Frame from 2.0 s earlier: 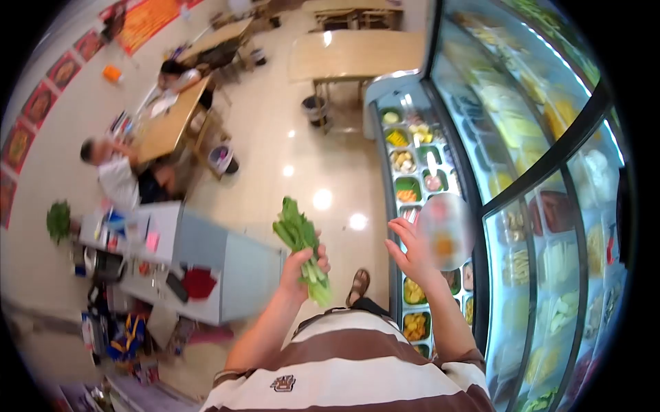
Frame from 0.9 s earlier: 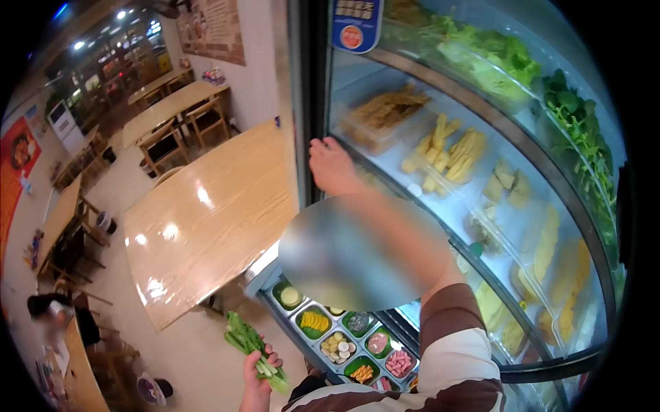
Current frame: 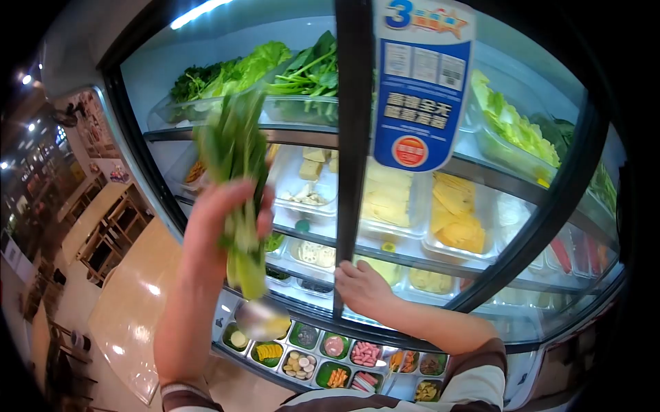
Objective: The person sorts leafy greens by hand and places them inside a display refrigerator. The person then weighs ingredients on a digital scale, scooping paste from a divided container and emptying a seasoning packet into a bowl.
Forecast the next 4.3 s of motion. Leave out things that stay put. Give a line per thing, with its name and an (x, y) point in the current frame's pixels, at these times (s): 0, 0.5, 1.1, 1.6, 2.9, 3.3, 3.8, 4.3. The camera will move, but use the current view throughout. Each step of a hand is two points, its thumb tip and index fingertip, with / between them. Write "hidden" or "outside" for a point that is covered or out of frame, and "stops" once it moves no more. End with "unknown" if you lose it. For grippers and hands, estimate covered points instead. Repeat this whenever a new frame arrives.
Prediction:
bunch of leafy greens: (237, 191) (410, 64) (366, 73) hidden hidden hidden hidden hidden
sliding glass fridge door with blue sticker: (459, 180) (514, 171) (509, 167) (361, 142) hidden hidden hidden hidden
left hand: (245, 183)/(267, 166) (440, 56)/(408, 51) (246, 332)/(244, 332) outside outside outside outside unknown
right hand: (347, 292)/(348, 289) (422, 300)/(431, 300) (376, 270)/(390, 280) (223, 225)/(237, 233) outside/(290, 409) outside unknown

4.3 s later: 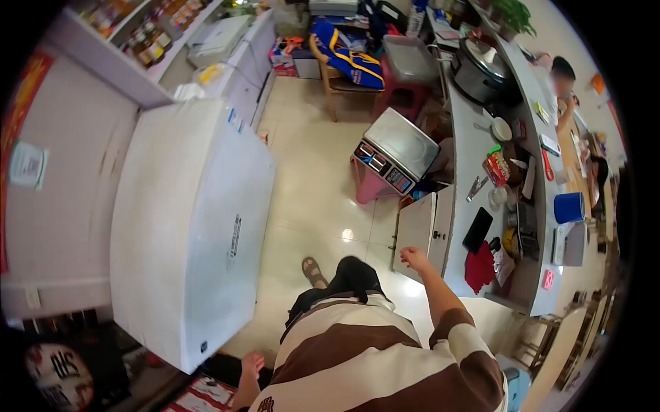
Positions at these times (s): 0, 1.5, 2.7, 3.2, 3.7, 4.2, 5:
left hand: (253, 350)/(257, 351) (192, 213)/(173, 210) (307, 377)/(309, 375) (330, 357)/(333, 354) (331, 388)/(333, 383) (386, 408)/(388, 403) (285, 409)/(284, 407)
right hand: (399, 250)/(398, 251) (358, 175)/(362, 183) (282, 238)/(284, 235) (224, 272)/(228, 270) (241, 278)/(241, 278) (291, 335)/(290, 331) (319, 309)/(318, 304)

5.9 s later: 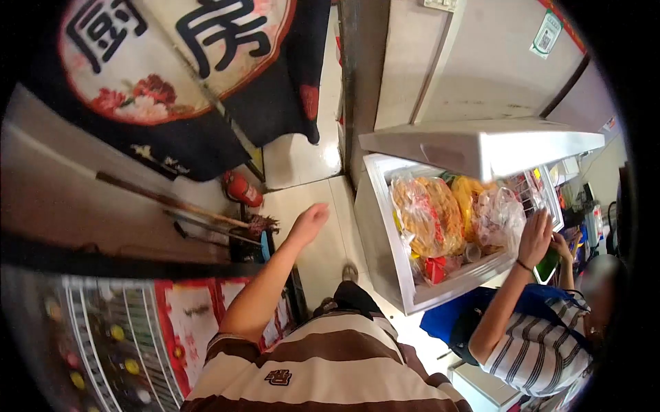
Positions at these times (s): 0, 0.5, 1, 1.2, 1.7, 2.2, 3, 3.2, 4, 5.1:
dark doorway curtain with Chinese characters: (191, 67) (201, 56) (176, 53) (180, 52) hidden hidden hidden hidden hidden hidden
left hand: (327, 214)/(326, 205) (200, 49)/(205, 45) (153, 24)/(150, 22) (160, 18)/(153, 17) (249, 7)/(250, 7) (280, 8)/(280, 11) (266, 6)/(260, 6) (262, 7)/(257, 7) (258, 3)/(255, 5) (269, 8)/(265, 11)
right hand: (397, 342)/(394, 344) (378, 276)/(374, 280) (320, 140)/(321, 144) (304, 98)/(306, 102) (316, 39)/(318, 42) (356, 46)/(359, 47) outside outside outside (263, 6)/(264, 8)

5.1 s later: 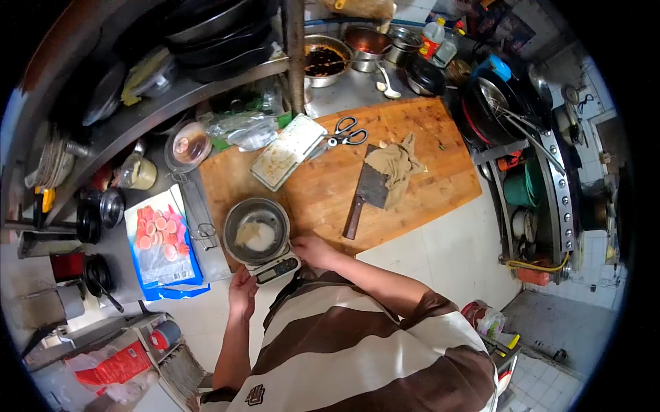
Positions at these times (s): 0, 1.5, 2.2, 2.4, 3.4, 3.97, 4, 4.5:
white digital kitchen scale: (267, 252) (355, 212) stops
steel bowl with seasoning powder: (256, 231) (351, 188) stops
white divided seasoning box with hinged lid: (289, 151) (289, 151) (293, 148) (285, 162) (254, 232) (262, 230) (263, 230) (254, 230)
metal seasoning spoon: (316, 153) (316, 153) (318, 152) (317, 153) (297, 221) (295, 235) stops
left hand: (254, 279)/(248, 265) (334, 213)/(335, 219) (288, 184)/(278, 149) (277, 201)/(269, 163) (241, 265)/(232, 235) (243, 262)/(238, 231) (241, 260)/(236, 229) (212, 228)/(211, 216)
right hand: (293, 249)/(296, 247) (383, 196)/(378, 193) (376, 242)/(370, 225) (377, 243)/(371, 225) (296, 234)/(301, 221) (353, 245)/(361, 229) (356, 245)/(364, 228) (364, 246)/(367, 226)

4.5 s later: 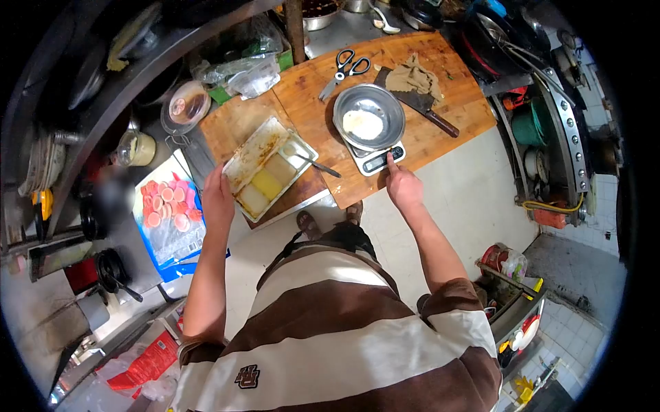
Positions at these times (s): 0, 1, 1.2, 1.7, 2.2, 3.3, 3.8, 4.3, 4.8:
white divided seasoning box with hinged lid: (270, 173) (267, 171) (266, 169) (267, 170) (267, 169) (266, 169) (266, 168) (267, 170) (288, 165)
left hand: (224, 178)/(221, 166) (246, 210)/(244, 205) (244, 208)/(245, 204) (245, 208)/(244, 205) (245, 209)/(244, 205) (245, 208)/(243, 205) (244, 208)/(244, 205) (244, 208)/(246, 208) (260, 203)/(263, 207)
right hand: (391, 177)/(390, 156) (318, 196)/(314, 182) (318, 186)/(316, 173) (363, 180)/(374, 165) (378, 178)/(391, 157) (377, 179)/(391, 157) (378, 178)/(392, 156) (310, 183)/(311, 166) (324, 183)/(321, 170)

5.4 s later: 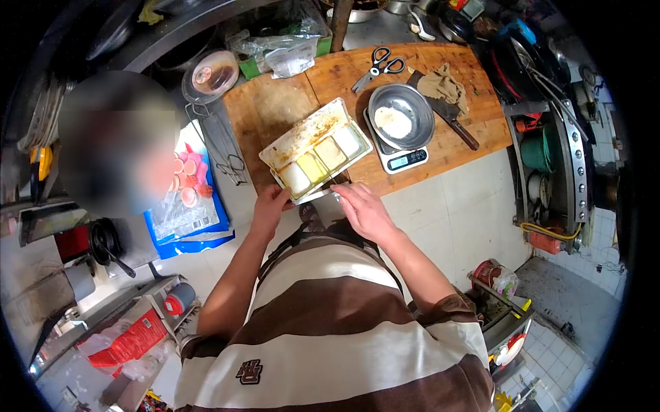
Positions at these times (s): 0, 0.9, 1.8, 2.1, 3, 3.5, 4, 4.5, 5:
metal seasoning spoon: (329, 177) (338, 171) (415, 122) (387, 137) (341, 171) (359, 161) (418, 122) (334, 175) (334, 169)
right hand: (343, 202)/(338, 189) (369, 174)/(354, 174) (435, 142)/(426, 134) (403, 163)/(397, 154) (369, 176)/(354, 175) (404, 173)/(388, 170) (440, 143)/(430, 134) (350, 197)/(344, 185) (360, 177)/(348, 175)

